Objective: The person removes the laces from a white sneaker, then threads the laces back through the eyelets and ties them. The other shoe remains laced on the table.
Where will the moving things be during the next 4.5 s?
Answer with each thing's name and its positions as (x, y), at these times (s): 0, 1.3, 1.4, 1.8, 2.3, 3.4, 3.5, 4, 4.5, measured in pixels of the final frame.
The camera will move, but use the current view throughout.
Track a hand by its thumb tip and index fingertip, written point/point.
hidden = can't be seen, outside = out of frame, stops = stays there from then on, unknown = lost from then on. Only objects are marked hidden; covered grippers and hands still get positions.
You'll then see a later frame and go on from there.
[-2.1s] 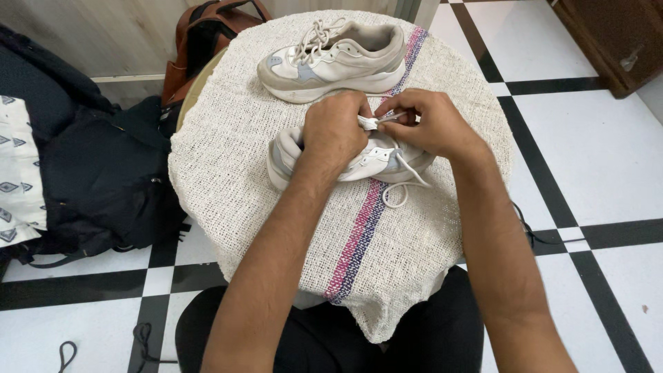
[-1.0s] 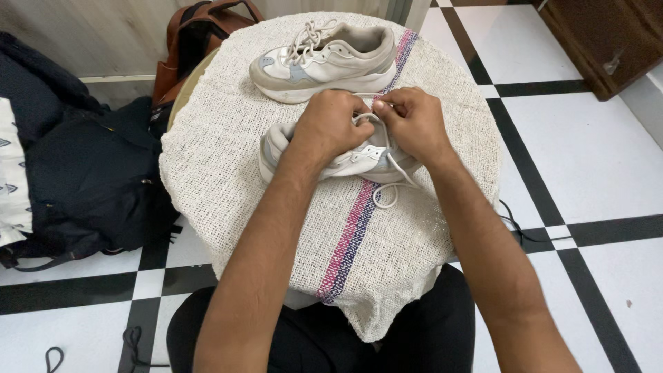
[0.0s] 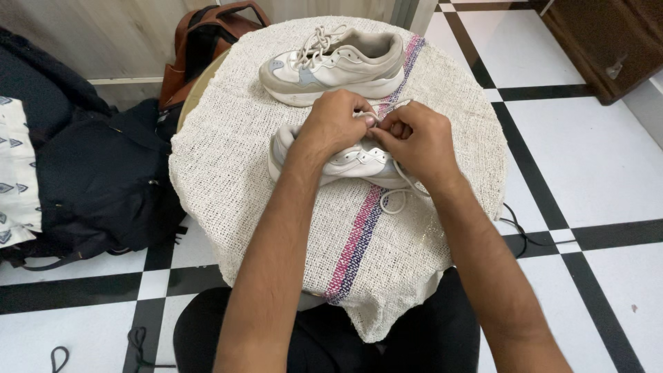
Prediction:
white shoelace: (394, 160) (371, 119) (371, 117) (372, 118) (371, 122) (392, 143) (389, 144) (383, 129) (364, 117)
left hand: (370, 124)/(371, 119) (369, 130)/(366, 118) (368, 126)/(368, 112) (372, 124)/(370, 113) (371, 134)/(372, 120) (374, 127)/(371, 113) (372, 122)/(369, 111) (356, 134)/(359, 126) (355, 117)/(354, 116)
right hand: (372, 134)/(386, 126) (380, 124)/(385, 122) (378, 126)/(383, 121) (377, 127)/(382, 113) (379, 126)/(381, 119) (393, 122)/(404, 121) (385, 141)/(398, 133) (397, 132)/(399, 129) (362, 135)/(368, 122)

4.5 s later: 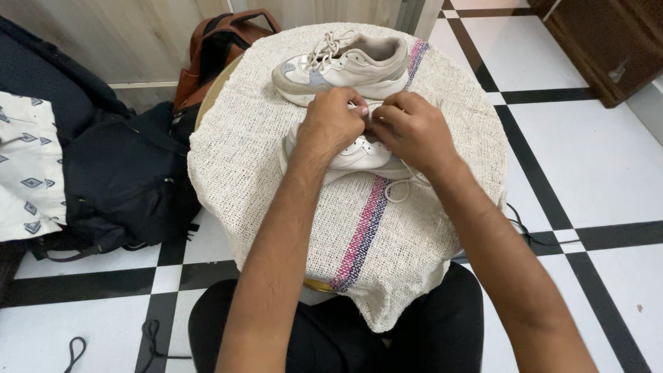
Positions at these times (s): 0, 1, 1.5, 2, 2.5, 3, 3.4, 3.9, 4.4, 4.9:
white shoelace: (373, 111) (377, 110) (379, 113) (379, 124) (378, 124) (374, 119) (372, 105) (371, 104) (374, 104) (380, 102)
left hand: (365, 111)/(364, 111) (370, 106)/(369, 104) (368, 108)/(370, 102) (365, 132)/(369, 121) (368, 128)/(371, 121) (365, 119)/(370, 111) (368, 112)/(366, 102) (363, 104)/(364, 102) (367, 107)/(360, 110) (376, 104)/(367, 109)
right hand: (371, 128)/(377, 115) (380, 123)/(383, 107) (381, 126)/(383, 116) (388, 125)/(383, 118) (383, 121)/(384, 119) (378, 117)/(383, 114) (376, 112)/(378, 104) (376, 111)/(375, 102) (382, 101)/(377, 117) (374, 111)/(378, 134)

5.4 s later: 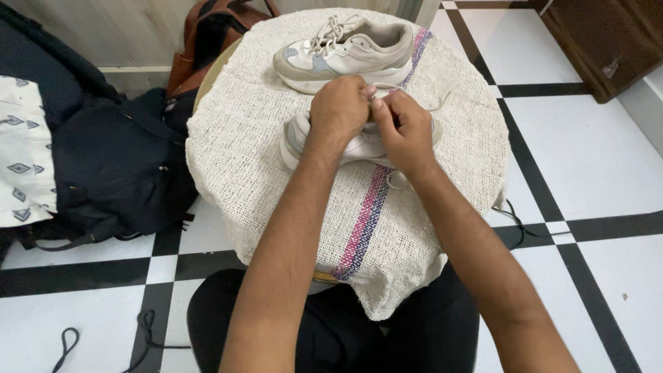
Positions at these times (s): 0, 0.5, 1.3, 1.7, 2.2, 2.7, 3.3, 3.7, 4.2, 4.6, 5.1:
white sneaker: (360, 137) (363, 139) (375, 110) (369, 115) (367, 117) (367, 121) (365, 119) (363, 119) (363, 116) (362, 119) (365, 125)
white shoelace: (378, 93) (383, 113) (386, 84) (390, 95) (393, 101) (392, 99) (389, 97) (388, 97) (382, 93) (396, 107) (402, 117)
left hand: (373, 86)/(364, 97) (365, 113)/(368, 104) (367, 98)/(376, 79) (381, 98)/(384, 89) (387, 91)/(379, 88) (383, 90)/(381, 88) (380, 58)/(367, 76) (373, 54)/(360, 75) (368, 46)/(360, 67) (374, 107)/(368, 94) (373, 135)/(384, 122)
right hand: (376, 102)/(380, 112) (392, 127)/(394, 113) (385, 112)/(385, 100) (387, 106)/(379, 107) (391, 112)/(380, 112) (389, 115)/(380, 119) (388, 106)/(379, 114) (385, 109)/(378, 118) (385, 99)/(374, 110) (418, 107)/(414, 96) (411, 122)/(402, 116)

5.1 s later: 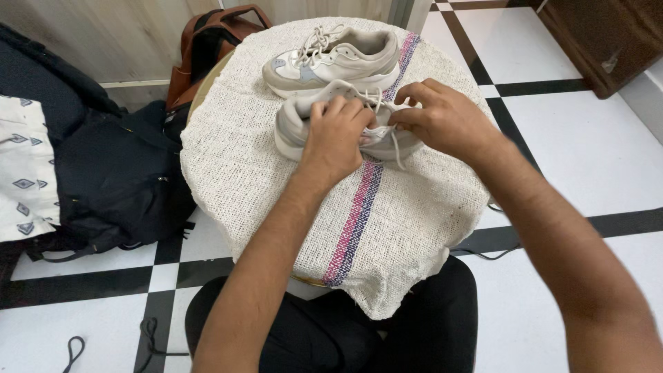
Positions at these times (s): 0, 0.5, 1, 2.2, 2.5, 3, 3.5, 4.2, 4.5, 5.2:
white sneaker: (354, 128) (363, 135) (362, 133) (357, 130) (356, 129) (359, 127) (359, 122) (359, 116) (353, 103) (352, 97)
white shoelace: (391, 119) (398, 127) (391, 128) (391, 124) (395, 126) (384, 131) (386, 115) (375, 113) (377, 95) (386, 92)
left hand: (363, 138)/(373, 124) (361, 145)/(369, 132) (387, 151)/(385, 139) (367, 144)/(371, 135) (368, 147)/(372, 137) (368, 142)/(372, 133) (377, 125)/(379, 118) (371, 119)/(372, 104) (368, 94)/(372, 86) (381, 92)/(382, 79)
right hand: (401, 124)/(391, 118) (417, 95)/(418, 91) (401, 146)/(395, 133) (421, 102)/(426, 100) (415, 106)/(418, 102) (399, 127)/(402, 120) (414, 90)/(427, 89) (389, 97)/(384, 90) (391, 73)/(390, 69) (380, 119)/(388, 121)

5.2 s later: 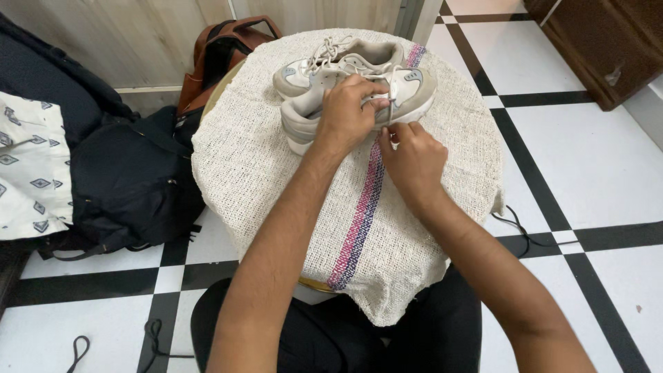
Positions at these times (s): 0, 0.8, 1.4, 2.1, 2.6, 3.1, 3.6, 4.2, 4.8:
white sneaker: (358, 107) (349, 89) (357, 94) (358, 123) (360, 134) (361, 135) (359, 134) (360, 138) (358, 139)
white shoelace: (392, 103) (383, 97) (383, 101) (438, 110) (429, 127) (408, 124) (389, 122) (457, 96) (437, 100)
left hand: (387, 102)/(387, 90) (358, 64)/(358, 56) (361, 74)/(364, 68) (394, 142)/(380, 112) (388, 148)/(386, 138) (369, 140)/(379, 141) (391, 135)/(392, 123) (384, 148)/(392, 143) (398, 134)/(392, 125)
right hand: (385, 128)/(393, 131) (397, 138)/(392, 137) (395, 124)/(403, 119) (451, 86)/(460, 89) (444, 126)/(443, 119) (444, 108)/(435, 102) (388, 145)/(391, 135) (541, 51)/(526, 63) (446, 107)/(492, 86)

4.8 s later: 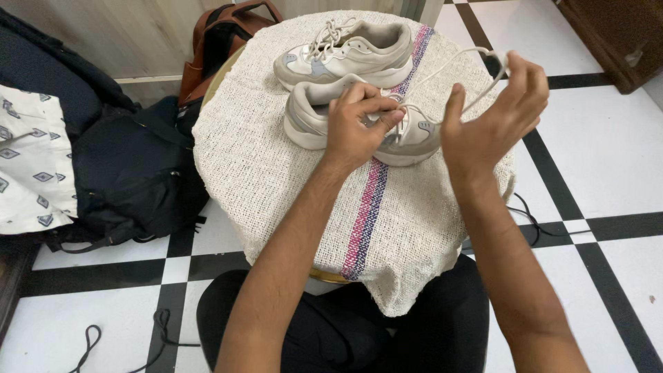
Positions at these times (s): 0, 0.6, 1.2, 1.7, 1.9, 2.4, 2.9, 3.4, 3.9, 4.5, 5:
white shoelace: (448, 79) (405, 94) (417, 140) (400, 139) (397, 139) (401, 121) (402, 119) (428, 97) (404, 105) (421, 94) (422, 101)
left hand: (405, 116)/(399, 107) (396, 108)/(397, 94) (400, 127)/(405, 112) (390, 121)/(389, 107) (385, 123)/(397, 99) (385, 129)/(395, 109) (386, 126)/(397, 103) (384, 125)/(398, 104) (386, 119)/(398, 90) (383, 104)/(381, 98) (379, 111)/(383, 106)
right hand: (458, 87)/(509, 62) (417, 94)/(419, 97) (548, 73)/(512, 76) (409, 108)/(393, 95) (402, 111)/(387, 101) (442, 70)/(437, 70) (459, 76)/(455, 57) (491, 57)/(484, 68) (411, 107)/(403, 104) (431, 76)/(427, 84) (425, 80)/(413, 86)

